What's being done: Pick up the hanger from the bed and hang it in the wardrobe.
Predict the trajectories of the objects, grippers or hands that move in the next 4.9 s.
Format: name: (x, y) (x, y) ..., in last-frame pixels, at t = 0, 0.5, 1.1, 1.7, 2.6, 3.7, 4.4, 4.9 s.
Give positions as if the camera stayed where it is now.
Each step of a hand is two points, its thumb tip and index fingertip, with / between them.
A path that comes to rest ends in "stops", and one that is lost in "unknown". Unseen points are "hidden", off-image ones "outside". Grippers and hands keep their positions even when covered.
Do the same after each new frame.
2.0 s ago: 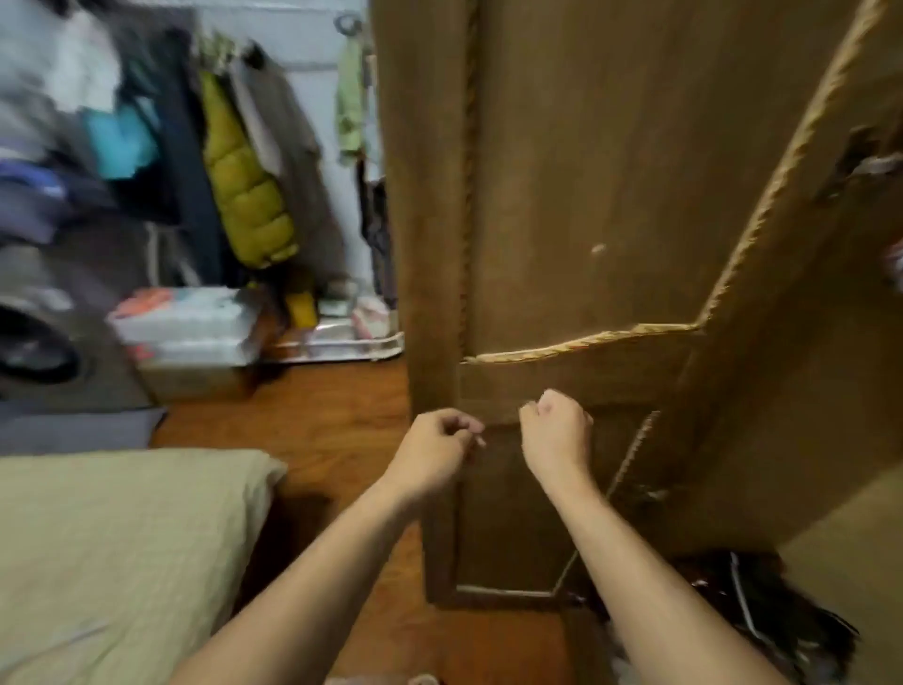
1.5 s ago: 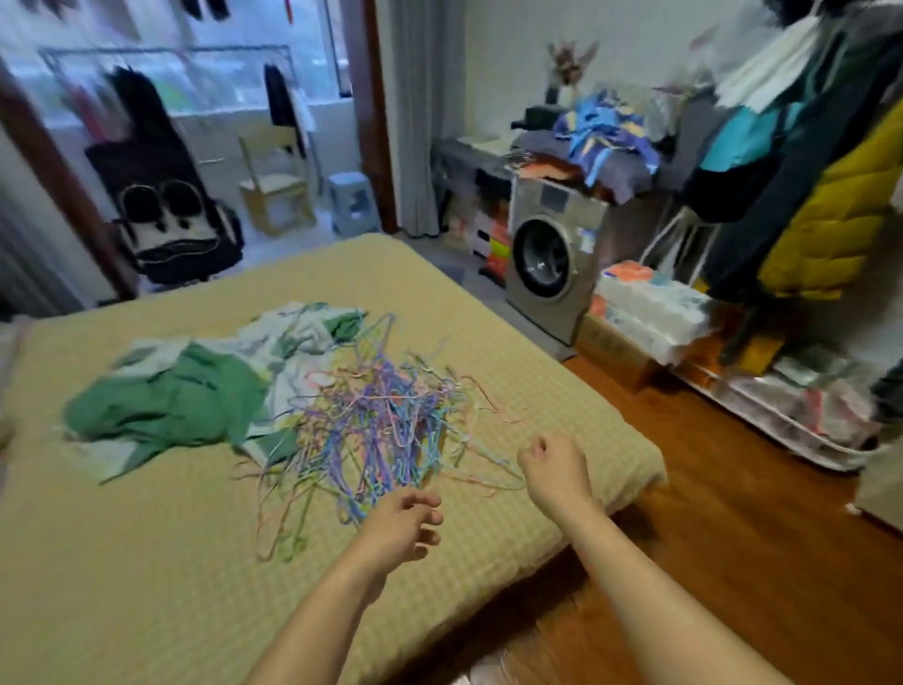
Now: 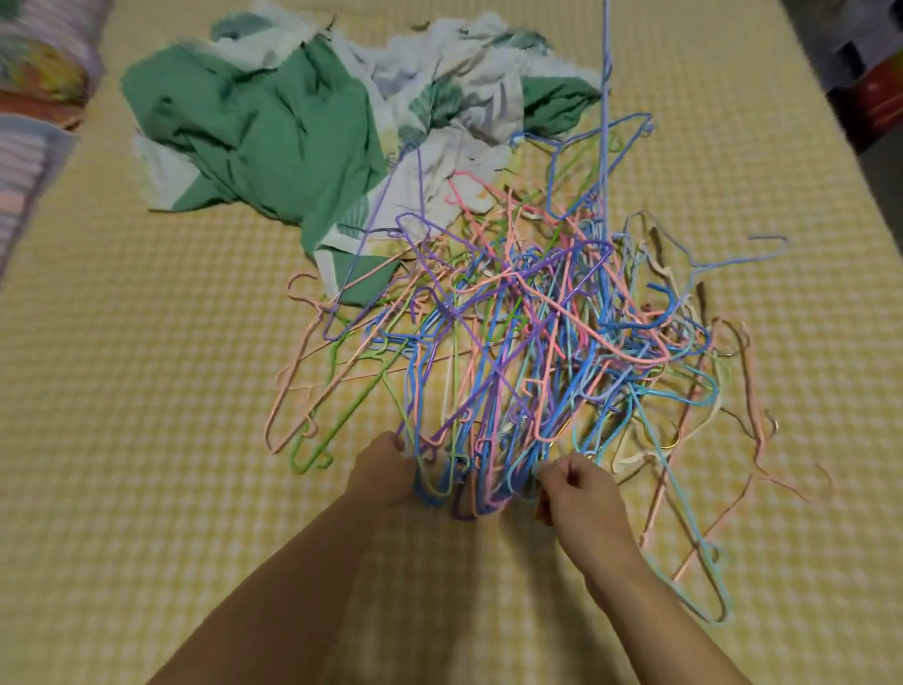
purple hanger: (508, 322) (489, 335) (553, 271) (668, 215) (848, 109) hidden hidden hidden
pink hanger: (557, 304) (557, 304) (557, 304) (575, 286) (536, 319) (398, 440) outside hidden
left hand: (415, 458)/(403, 457) (353, 494)/(360, 484) (438, 424)/(443, 424) (609, 279)/(601, 291) (530, 356)/(536, 351) (350, 636)/(386, 623) unknown
right hand: (541, 467)/(551, 495) (578, 289)/(599, 253) (687, 172)/(668, 170) (873, 67)/(809, 88) outside unknown

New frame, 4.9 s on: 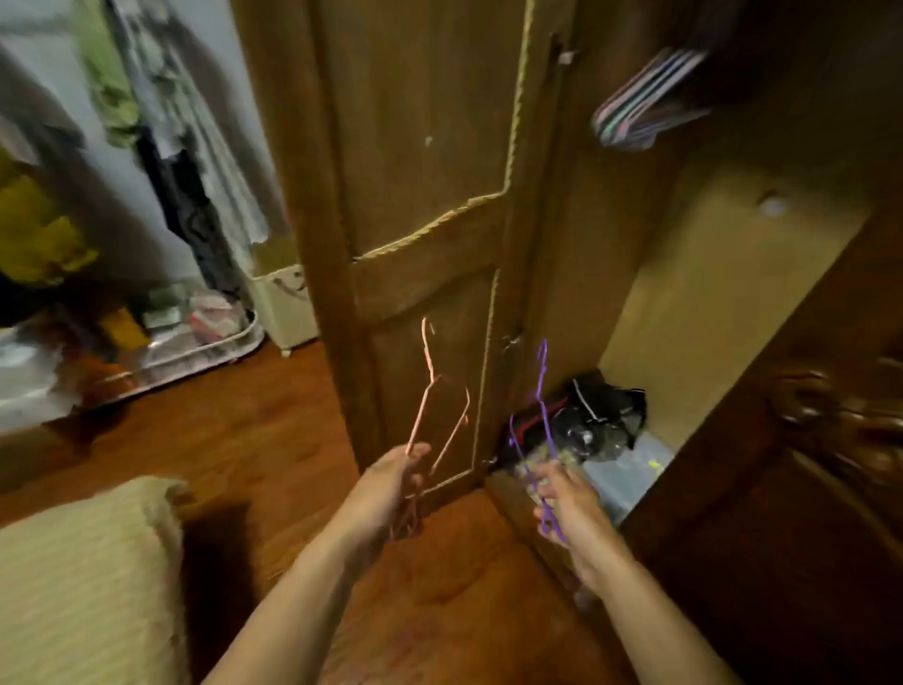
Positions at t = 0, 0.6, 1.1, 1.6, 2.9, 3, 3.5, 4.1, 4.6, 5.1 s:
purple hanger: (536, 431) (730, 189) (790, 90) (762, 93) (685, 85) (685, 85) hidden hidden hidden hidden
pink hanger: (435, 424) (636, 176) (719, 27) (699, 50) (676, 88) (676, 88) hidden hidden hidden hidden
left hand: (414, 450)/(434, 448) (606, 195)/(628, 190) (711, 40)/(728, 44) (687, 71)/(684, 79) (571, 129)/(586, 121) (540, 162)/(560, 158) (251, 430)/(272, 411) outside outside outside
right hand: (548, 463)/(528, 470) (718, 238)/(709, 223) (761, 144)/(748, 145) (748, 137)/(737, 133) (664, 149)/(671, 155) (616, 197)/(622, 197) (322, 366)/(309, 376) outside outside outside

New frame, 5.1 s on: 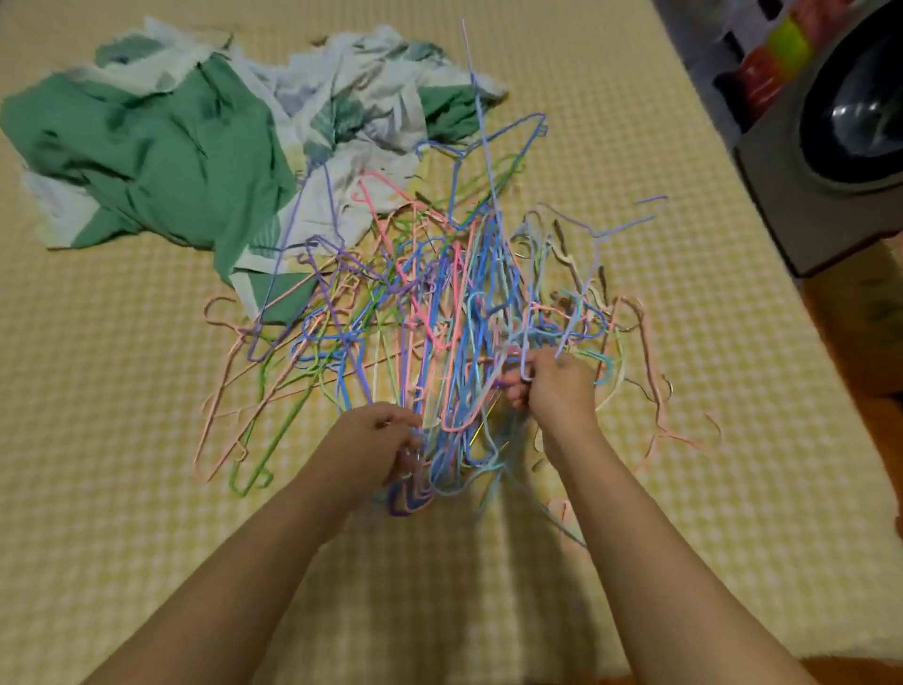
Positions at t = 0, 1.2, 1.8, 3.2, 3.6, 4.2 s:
pale lavender-blue hanger: (553, 304) (620, 246) (612, 268) (616, 274) (592, 213) (583, 200)
left hand: (401, 429)/(421, 426) (503, 404)/(485, 423) (543, 384)/(540, 391) (560, 397)/(545, 404) (517, 312)/(526, 347) (498, 229)/(467, 278)
right hand: (537, 359)/(515, 364) (608, 377)/(600, 375) (580, 409)/(579, 399) (621, 376)/(601, 389) (576, 401)/(583, 402) (594, 363)/(593, 369)

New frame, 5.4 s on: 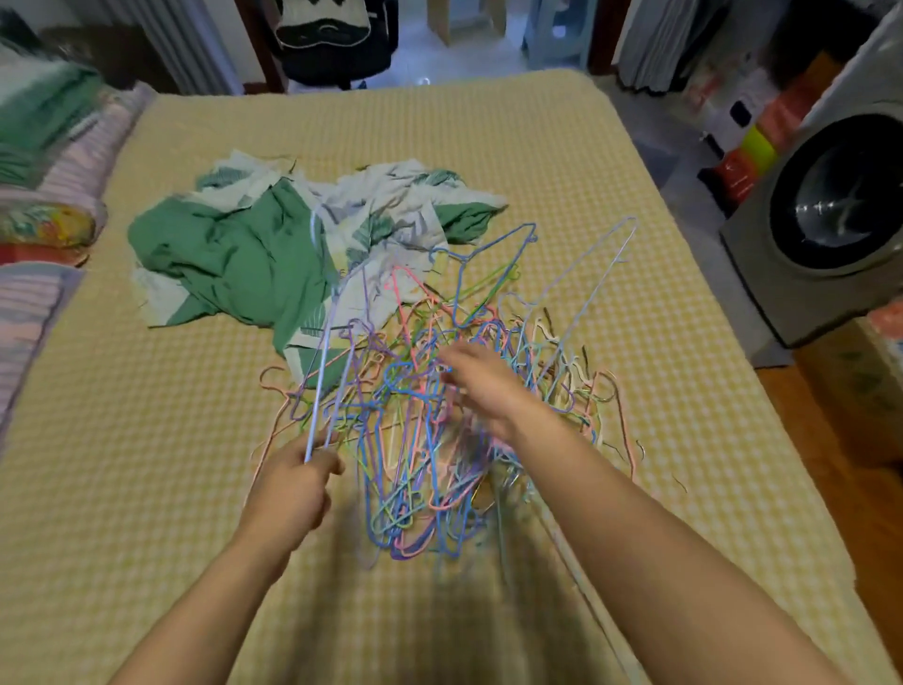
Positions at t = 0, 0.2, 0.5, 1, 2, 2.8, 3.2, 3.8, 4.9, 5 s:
pale lavender-blue hanger: (329, 360) (333, 351) (339, 354) (399, 363) (400, 437) (505, 480) outside hidden hidden hidden
pale lavender-blue hanger: (578, 294) (581, 286) (580, 273) (759, 284) (710, 512) outside hidden hidden hidden hidden
left hand: (339, 454)/(348, 447) (349, 445)/(356, 438) (365, 446)/(365, 432) (412, 462)/(423, 455) (409, 560)/(424, 544) (474, 584)/(490, 587) outside unknown
right hand: (436, 351)/(439, 352) (563, 322)/(587, 326) (579, 237)/(582, 232) (861, 191)/(815, 229) (709, 596)/(700, 603) outside/(807, 675) outside unknown

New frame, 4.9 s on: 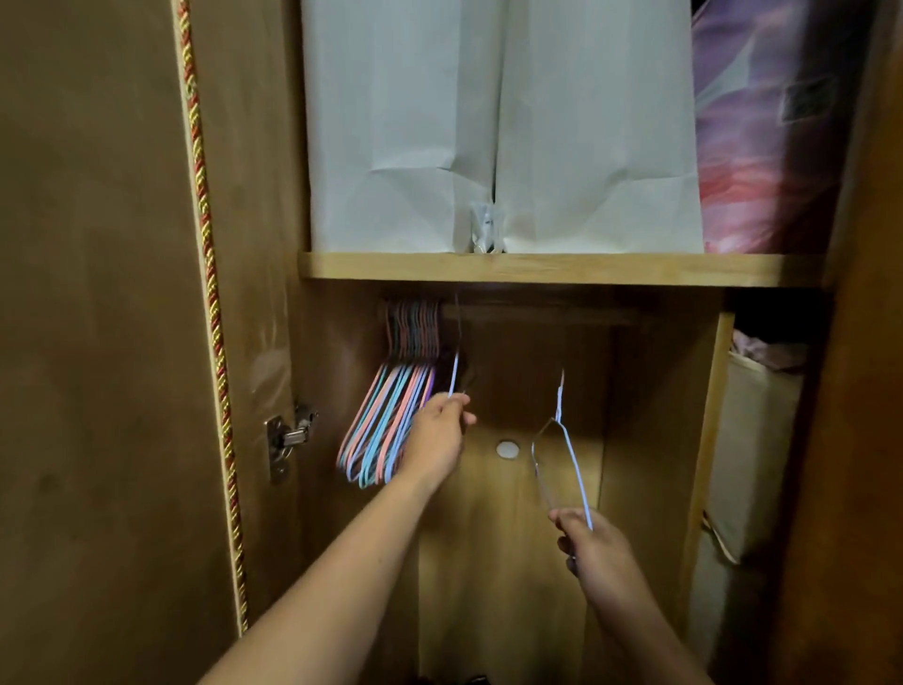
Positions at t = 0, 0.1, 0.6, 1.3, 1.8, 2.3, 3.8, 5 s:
pale lavender-blue hanger: (454, 374) (451, 378) (442, 407) (438, 411) (438, 411) hidden hidden hidden
pale lavender-blue hanger: (560, 459) (555, 457) (533, 421) (443, 405) (472, 433) hidden hidden hidden
left hand: (456, 400)/(474, 405) (449, 408)/(469, 411) (439, 466)/(432, 439) (365, 479)/(376, 474) (318, 684)/(332, 661) unknown
right hand: (555, 514)/(543, 521) (551, 512)/(539, 519) (532, 470)/(514, 466) (426, 430)/(439, 429) (374, 587)/(357, 573) unknown

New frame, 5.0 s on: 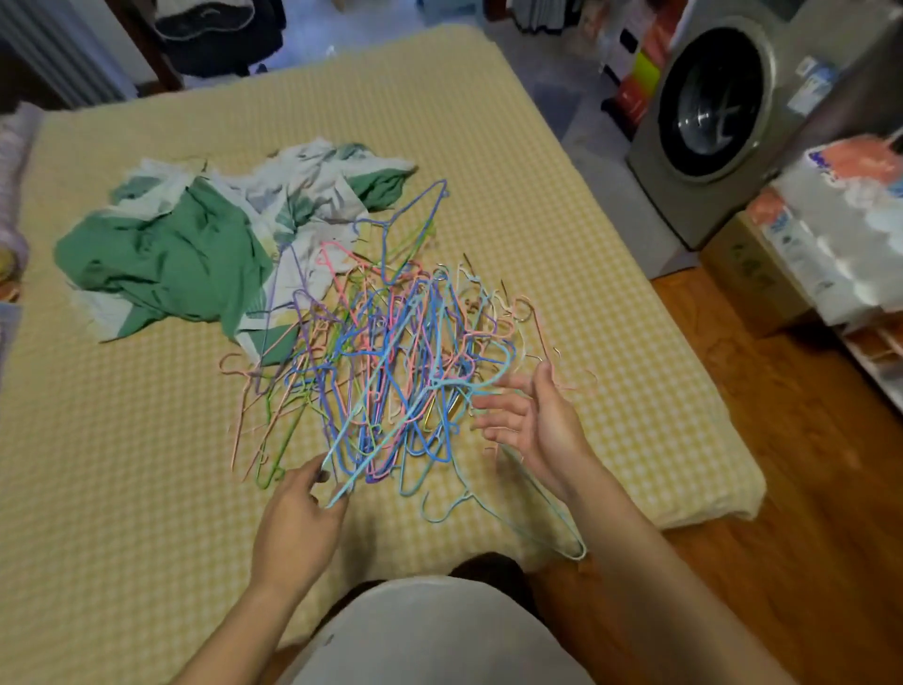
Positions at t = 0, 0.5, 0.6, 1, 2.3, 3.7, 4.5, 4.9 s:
turquoise hanger: (402, 395) (351, 406) (353, 405) (364, 390) (305, 398) (440, 450) hidden hidden
turquoise hanger: (511, 497) (515, 489) (515, 487) (519, 481) (519, 440) (619, 480) outside hidden
left hand: (347, 493)/(334, 459) (349, 500)/(332, 487) (352, 499)/(336, 487) (369, 482)/(360, 472) (325, 497)/(331, 498) (405, 491)/(441, 459) outside unknown

